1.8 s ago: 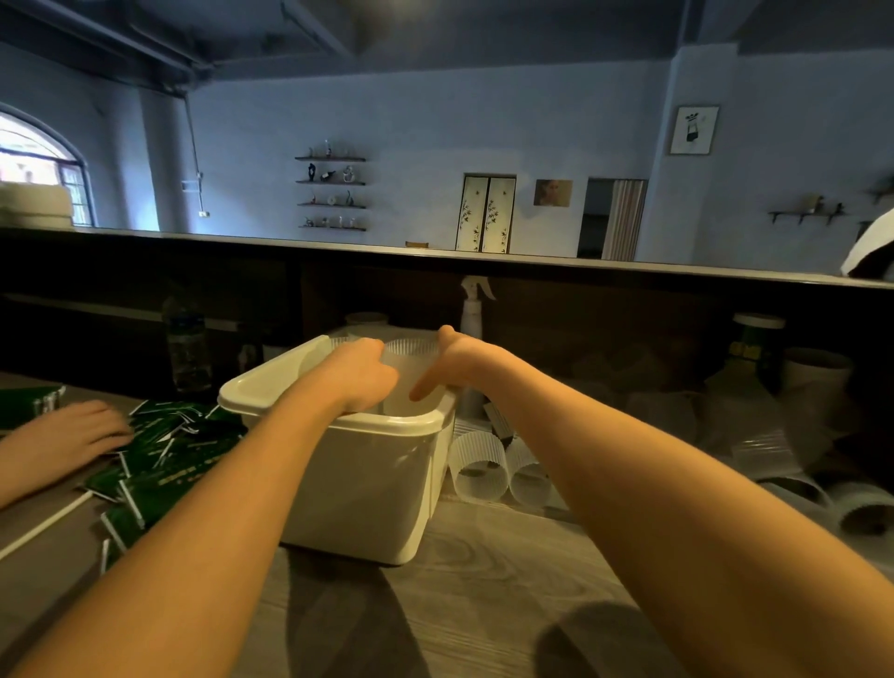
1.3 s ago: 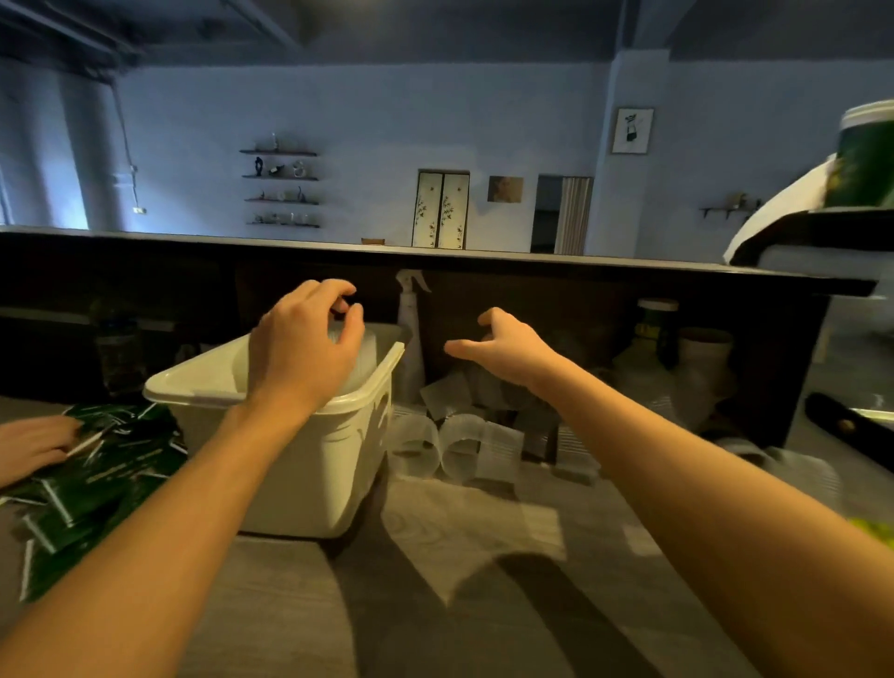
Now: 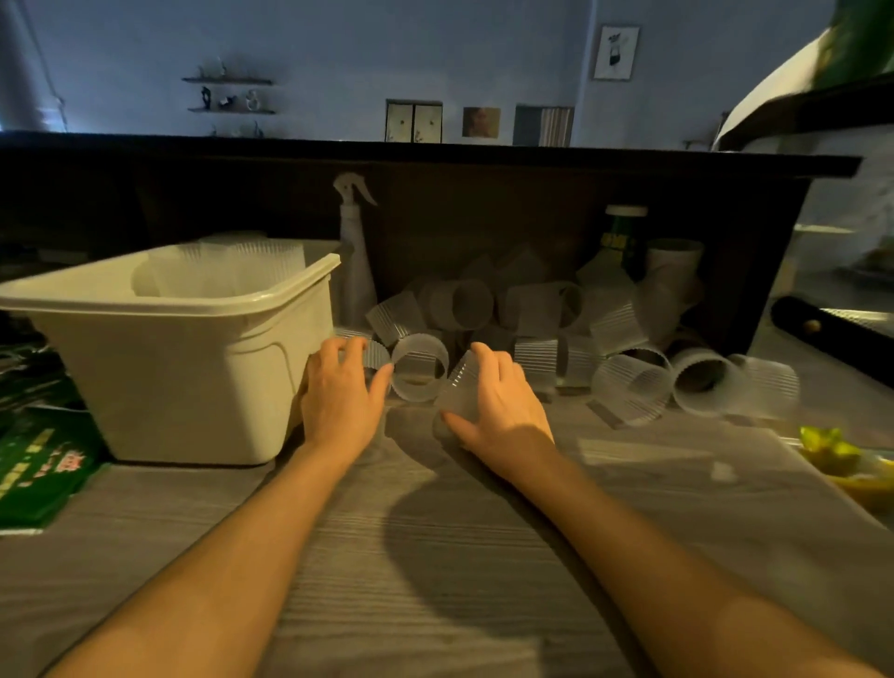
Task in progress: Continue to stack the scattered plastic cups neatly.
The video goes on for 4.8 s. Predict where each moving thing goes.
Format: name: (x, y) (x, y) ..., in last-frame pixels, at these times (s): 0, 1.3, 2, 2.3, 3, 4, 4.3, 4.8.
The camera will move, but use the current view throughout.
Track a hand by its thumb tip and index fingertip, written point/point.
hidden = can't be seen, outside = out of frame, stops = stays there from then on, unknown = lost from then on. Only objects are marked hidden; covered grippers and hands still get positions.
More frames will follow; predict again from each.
ribbed plastic cup stack: (465, 393) (522, 431) (571, 408) (573, 407) (563, 415) (571, 409) (608, 395) (788, 417)
clear ribbed plastic cup: (352, 363) (506, 380) hidden hidden hidden hidden hidden hidden
clear ribbed plastic cup: (419, 366) (419, 366) (419, 366) (444, 370) (467, 337) (544, 370) hidden hidden
left hand: (389, 366)/(365, 342) (506, 351)/(502, 348) (438, 351)/(396, 341) (462, 342)/(414, 374) (493, 341)/(449, 318) (568, 380)/(547, 330) (574, 396)/(561, 348) (594, 384)/(568, 417)
right hand: (443, 407)/(473, 339) (481, 444)/(522, 387) (531, 419)/(580, 383) (534, 421)/(583, 385) (526, 434)/(576, 383) (525, 421)/(566, 375) (554, 408)/(608, 360) (722, 414)/(797, 397)

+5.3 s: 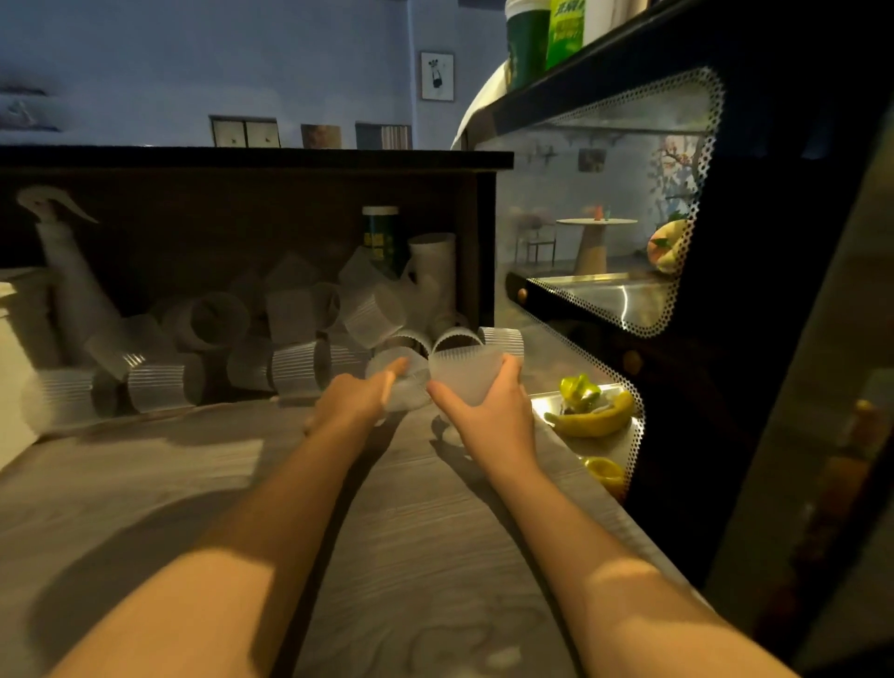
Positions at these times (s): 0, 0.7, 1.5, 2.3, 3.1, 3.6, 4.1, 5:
ribbed plastic cup stack: (467, 376) (419, 399) (398, 415) (450, 381) (427, 397) (415, 404) (465, 381) (530, 389)
clear ribbed plastic cup: (397, 377) (321, 376) hidden hidden hidden hidden hidden hidden
clear ribbed plastic cup: (373, 315) (373, 315) (373, 315) (391, 306) (354, 368) hidden hidden hidden
left hand: (411, 350)/(374, 401) (295, 343)/(295, 336) (379, 380)/(395, 347) (402, 327)/(371, 285) (350, 340)/(335, 302) (417, 396)/(417, 341) (393, 368)/(388, 342) (477, 339)/(442, 353)
right hand: (430, 384)/(486, 363) (389, 436)/(433, 365) (368, 457)/(399, 376) (417, 397)/(474, 358) (400, 436)/(445, 360) (381, 457)/(409, 362) (428, 415)/(474, 348) (487, 388)/(547, 359)

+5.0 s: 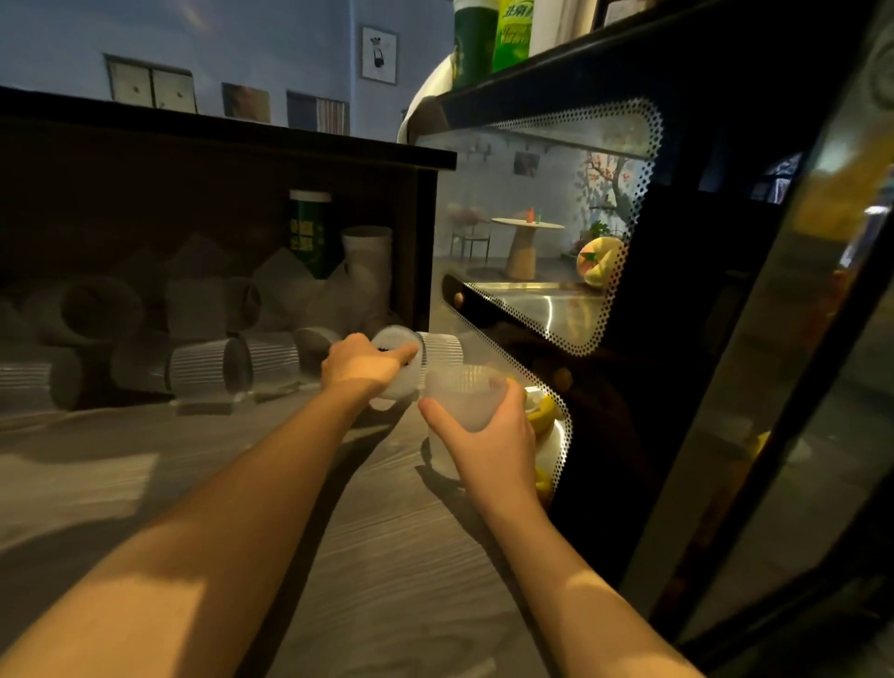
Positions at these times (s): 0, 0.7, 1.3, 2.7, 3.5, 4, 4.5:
ribbed plastic cup stack: (464, 401) (440, 411) (390, 447) (487, 404) (407, 417) (367, 455) (366, 422)
clear ribbed plastic cup: (397, 356) (306, 365) (355, 410) hidden hidden hidden hidden
clear ribbed plastic cup: (441, 351) (441, 351) (441, 351) (434, 366) (226, 377) hidden hidden
left hand: (411, 344)/(373, 356) (279, 348)/(277, 335) (357, 389)/(361, 353) (450, 366)/(418, 341) (210, 344)/(240, 284) (355, 451)/(359, 363) (224, 396)/(191, 337)
right hand: (420, 400)/(482, 369) (398, 429)/(463, 378) (360, 495)/(397, 396) (448, 393)/(503, 380) (362, 462)/(440, 366) (332, 517)/(371, 399) (329, 472)/(385, 386)

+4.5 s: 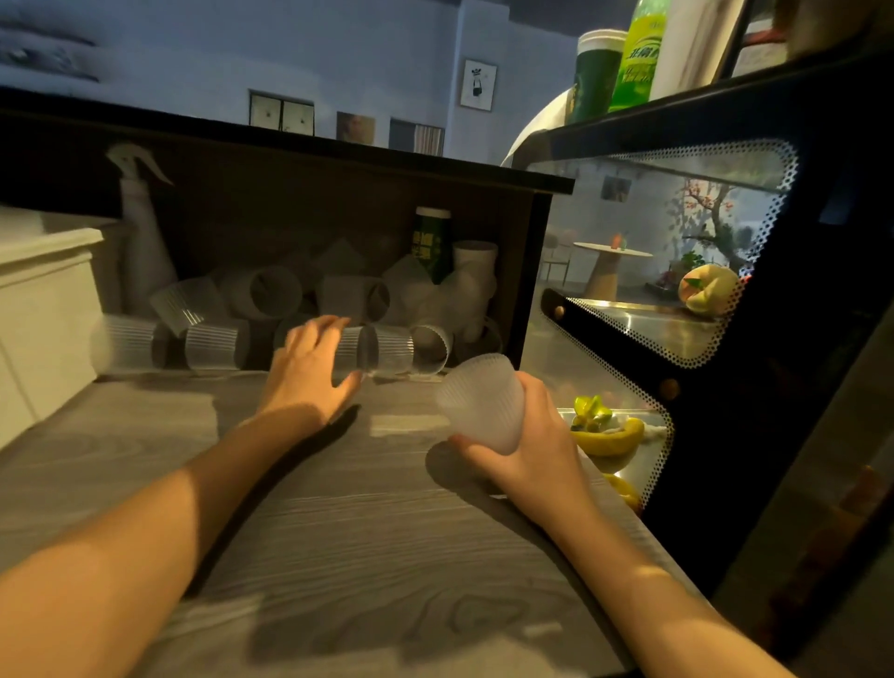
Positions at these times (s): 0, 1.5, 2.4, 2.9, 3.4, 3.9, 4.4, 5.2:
ribbed plastic cup stack: (485, 403) (465, 423) (469, 416) (494, 394) (495, 396) (489, 395) (466, 410) (471, 402)
clear ribbed plastic cup: (339, 351) (436, 389) hidden hidden hidden hidden hidden hidden
clear ribbed plastic cup: (299, 340) (299, 340) (299, 340) (328, 341) (351, 341) (348, 340) (418, 354) hidden
left hand: (359, 372)/(340, 321) (450, 408)/(439, 335) (456, 419)/(448, 346) (367, 336)/(356, 266) (363, 361)/(345, 314) (366, 358)/(332, 313) (427, 367)/(410, 330) (367, 337)/(335, 295)
right hand: (452, 439)/(502, 375) (434, 472)/(477, 383) (433, 456)/(483, 380) (458, 424)/(513, 381) (460, 423)/(512, 379) (458, 422)/(512, 378) (444, 454)/(493, 377) (441, 448)/(495, 378)

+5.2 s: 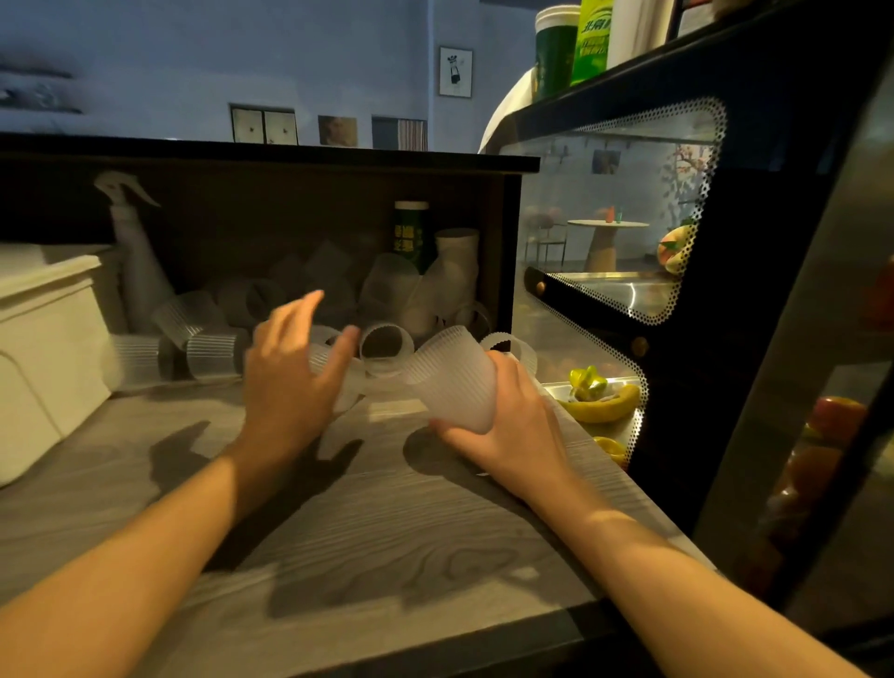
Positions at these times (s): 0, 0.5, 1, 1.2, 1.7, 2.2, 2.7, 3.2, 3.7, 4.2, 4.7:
ribbed plastic cup stack: (455, 379) (453, 380) (454, 387) (453, 393) (451, 399) (474, 371) (558, 353) (553, 355) (498, 372) (468, 386) (479, 372)
clear ribbed plastic cup: (339, 380) (329, 388) (345, 330) (392, 352) (406, 359) hidden hidden hidden hidden hidden hidden
clear ribbed plastic cup: (508, 356) (508, 356) hidden hidden hidden hidden (475, 365) (462, 344) (396, 330) (418, 347) hidden
left hand: (351, 328)/(319, 293) (342, 363)/(304, 370) (351, 327)/(350, 279) (401, 365)/(395, 314) (420, 366)/(409, 302) (426, 350)/(425, 307) (472, 320)/(428, 344) (471, 328)/(439, 341) (376, 297)/(379, 293) (431, 333)/(420, 302) (433, 330)/(432, 308)
right hand: (431, 424)/(476, 354) (430, 423)/(475, 352) (439, 436)/(477, 365) (435, 440)/(472, 362) (425, 445)/(465, 356) (447, 414)/(499, 339) (518, 368)/(592, 341) (513, 371)/(582, 343) (470, 406)/(522, 347) (446, 429)/(487, 355) (454, 413)/(503, 350)

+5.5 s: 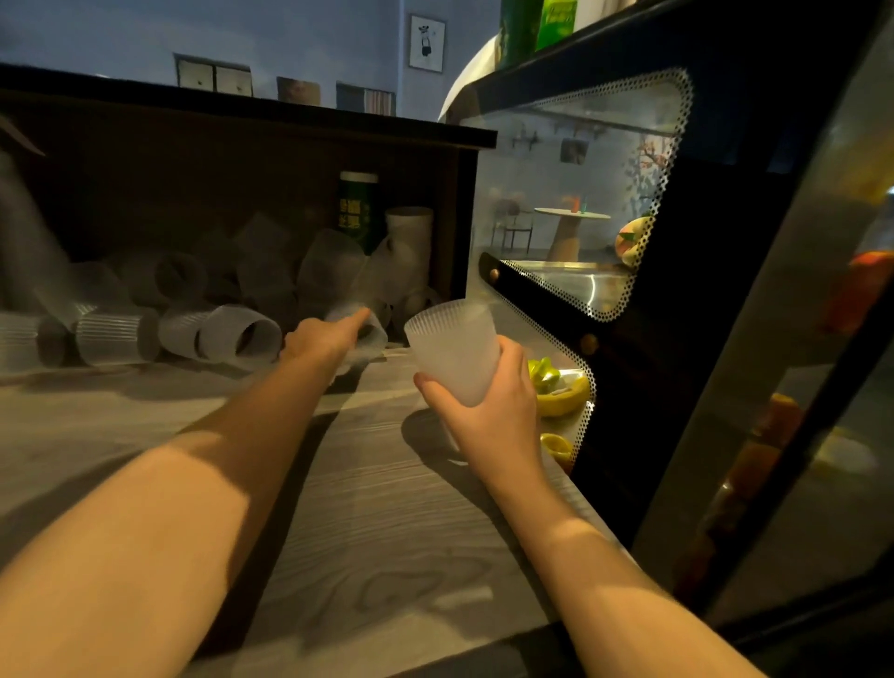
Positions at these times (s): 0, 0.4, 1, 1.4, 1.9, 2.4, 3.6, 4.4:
ribbed plastic cup stack: (455, 351) (453, 353) (383, 369) (333, 364) (329, 332) (351, 326) (342, 344) (319, 362)
clear ribbed plastic cup: (358, 337) (314, 319) (243, 328) (236, 332) hidden hidden hidden hidden
clear ribbed plastic cup: (240, 337) (240, 337) (240, 337) (240, 337) (240, 337) (250, 338) (233, 333) (277, 344)
left hand: (365, 303)/(326, 340) (334, 321)/(290, 294) (261, 308)/(261, 267) (265, 321)/(269, 289) (247, 310)/(246, 297) (240, 301)/(210, 342) (243, 324)/(231, 262) (287, 330)/(274, 273)
right hand: (419, 377)/(486, 336) (412, 383)/(482, 340) (365, 423)/(405, 343) (321, 417)/(346, 333) (311, 386)/(353, 306) (327, 369)/(378, 307) (321, 390)/(369, 310) (292, 412)/(329, 326)

